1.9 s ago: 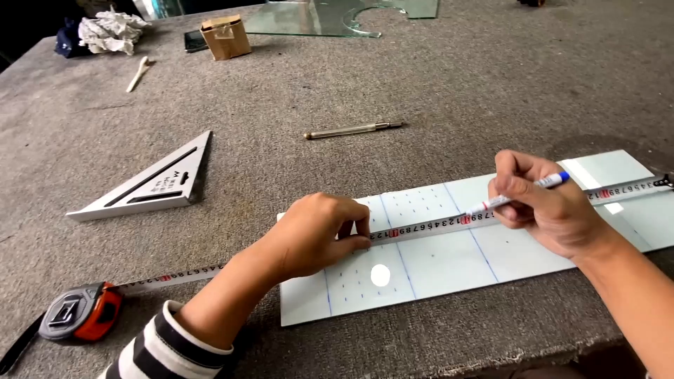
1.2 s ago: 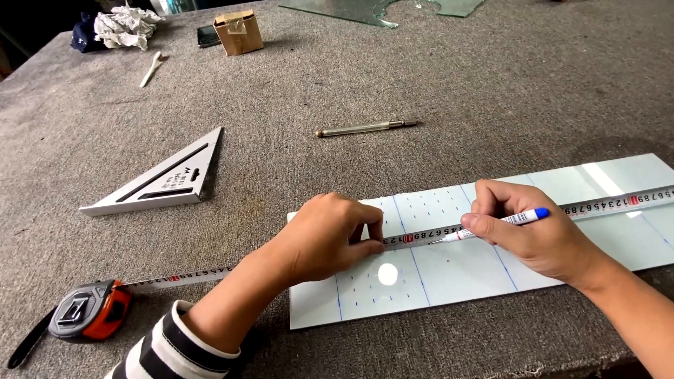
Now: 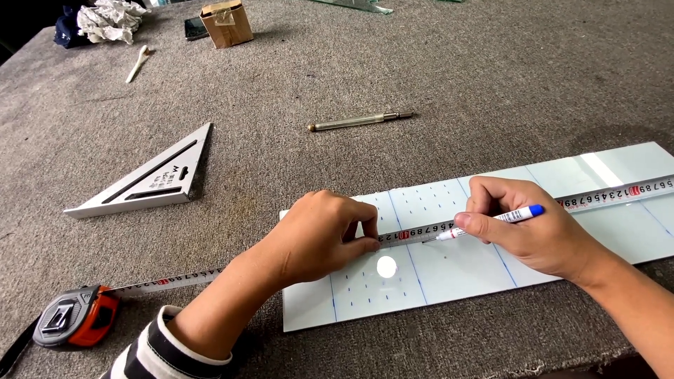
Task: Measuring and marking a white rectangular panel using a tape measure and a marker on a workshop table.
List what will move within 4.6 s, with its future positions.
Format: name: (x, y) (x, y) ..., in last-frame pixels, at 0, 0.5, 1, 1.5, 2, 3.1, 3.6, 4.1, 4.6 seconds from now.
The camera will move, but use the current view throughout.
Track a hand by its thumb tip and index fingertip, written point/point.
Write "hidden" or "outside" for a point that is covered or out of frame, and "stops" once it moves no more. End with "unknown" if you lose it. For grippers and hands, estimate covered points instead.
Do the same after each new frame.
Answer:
white marker with blue end: (488, 224) (510, 214) (502, 219) (503, 219) (522, 212) (521, 219) (525, 215) (537, 211) (537, 212)
right hand: (457, 220)/(490, 228) (480, 209)/(514, 219) (472, 213)/(509, 224) (473, 213)/(508, 223) (493, 207)/(523, 219) (491, 211)/(524, 221) (493, 207)/(527, 220) (506, 203)/(543, 218) (507, 204)/(545, 217)

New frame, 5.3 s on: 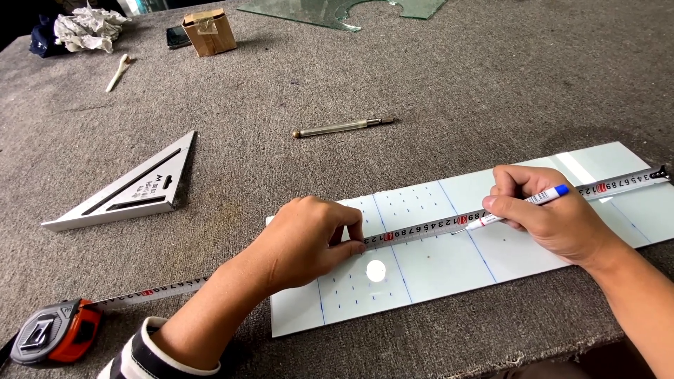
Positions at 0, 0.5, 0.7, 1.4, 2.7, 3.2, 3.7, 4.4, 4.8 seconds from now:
white marker with blue end: (514, 208) (533, 196) (534, 201) (526, 207) (521, 217) (521, 216) (523, 217) (506, 220) (505, 220)
orange and grey tape measure: (57, 334) (53, 335) (51, 346) (45, 357) (63, 341) (67, 339) (65, 340) (57, 344) (57, 345)
left hand: (358, 248)/(350, 247) (362, 249)/(354, 249) (367, 251)/(360, 251) (361, 255)/(359, 260) stops
right hand: (485, 201)/(520, 212) (500, 187)/(534, 197) (502, 192)/(540, 201) (498, 197)/(531, 207) (491, 209)/(526, 221) (490, 209)/(525, 221) (491, 209)/(525, 221) (477, 214)/(509, 222) (475, 215)/(509, 223)

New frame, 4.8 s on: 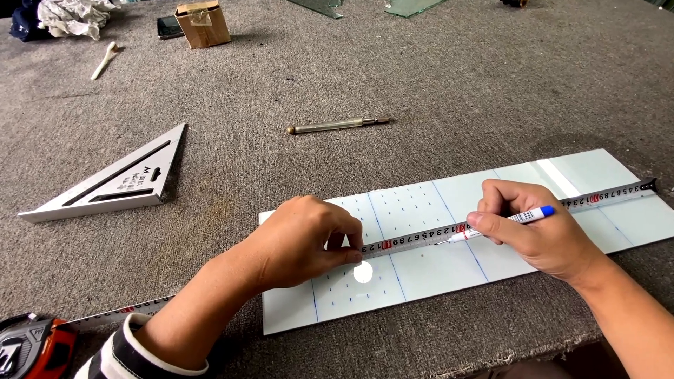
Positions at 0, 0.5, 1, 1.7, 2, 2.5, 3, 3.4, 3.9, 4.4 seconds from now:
white marker with blue end: (499, 224) (499, 224) (501, 224) (485, 226) (484, 228) (483, 228) (485, 226) (468, 231) stops
right hand: (470, 218)/(503, 227) (471, 218)/(502, 229) (472, 219)/(503, 231) (455, 221)/(486, 232) (454, 221)/(486, 233) (453, 222)/(485, 233) (456, 221)/(488, 232) (439, 225)/(471, 236) (437, 229)/(467, 238) (436, 229)/(466, 239)

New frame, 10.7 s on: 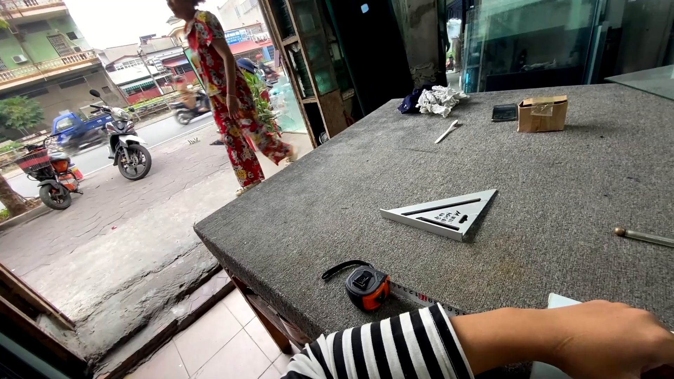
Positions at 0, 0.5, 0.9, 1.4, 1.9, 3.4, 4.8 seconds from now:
orange and grey tape measure: (366, 287) (368, 288) (359, 275) (407, 302) (401, 300) (396, 297) (396, 298)
left hand: outside/(641, 375) outside outside outside outside outside outside

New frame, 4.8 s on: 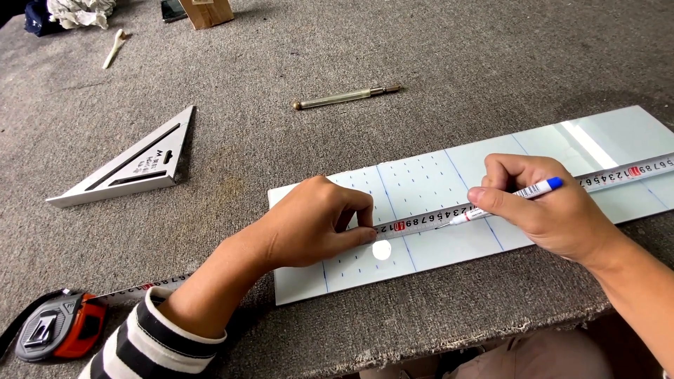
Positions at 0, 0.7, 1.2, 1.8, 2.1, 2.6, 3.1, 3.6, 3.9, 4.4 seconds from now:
white marker with blue end: (503, 203) (506, 203) (522, 197) (522, 198) (521, 198) (542, 194) (540, 195) (540, 195) (542, 193) (554, 184)
right hand: (470, 194)/(512, 206) (474, 193)/(516, 206) (490, 188)/(532, 202) (488, 187)/(533, 200) (488, 188)/(532, 203) (509, 183)/(552, 196) (506, 185)/(551, 198) (506, 185)/(551, 199) (509, 183)/(553, 197) (521, 171)/(569, 185)

